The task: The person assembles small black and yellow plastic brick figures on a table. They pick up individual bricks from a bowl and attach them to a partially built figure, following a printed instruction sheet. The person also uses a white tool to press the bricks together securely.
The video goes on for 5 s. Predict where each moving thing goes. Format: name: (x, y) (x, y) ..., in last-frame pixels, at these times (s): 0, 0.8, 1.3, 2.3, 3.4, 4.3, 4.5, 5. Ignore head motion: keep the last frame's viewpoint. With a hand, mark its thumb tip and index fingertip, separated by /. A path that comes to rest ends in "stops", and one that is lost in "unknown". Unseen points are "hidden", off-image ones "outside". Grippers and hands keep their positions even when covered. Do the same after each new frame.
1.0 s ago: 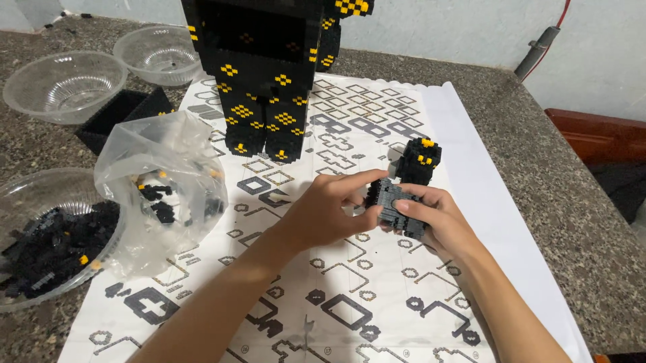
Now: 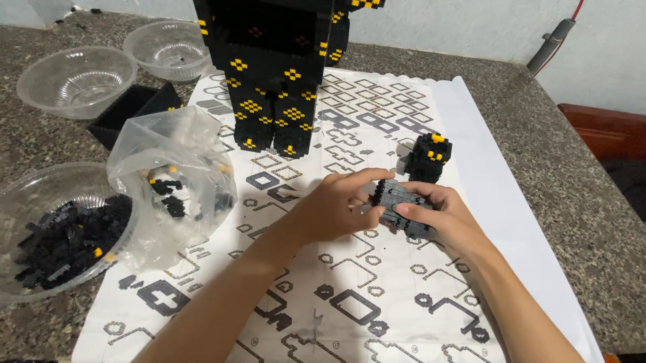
left hand: (377, 210)/(392, 175) (378, 209)/(400, 181) (381, 215)/(402, 186) (385, 216)/(406, 185) (382, 198)/(395, 176) stops
right hand: (394, 208)/(389, 191) (391, 207)/(387, 191) (391, 210)/(388, 192) (390, 211)/(387, 188) (387, 205)/(391, 184) (384, 199)/(388, 182) (386, 195)/(389, 179) (385, 202)/(385, 182)

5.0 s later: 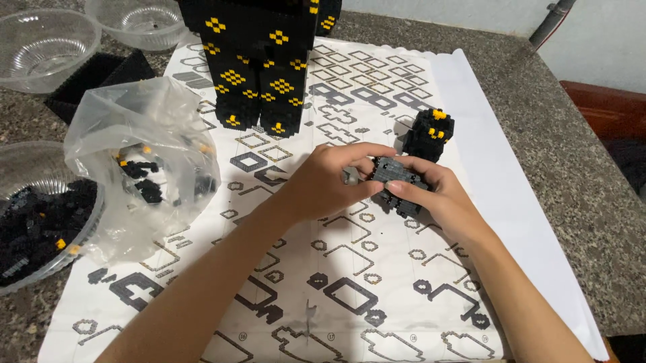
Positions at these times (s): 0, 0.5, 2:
left hand: (375, 183)/(392, 154) (373, 180)/(390, 165) (370, 182)/(384, 173)

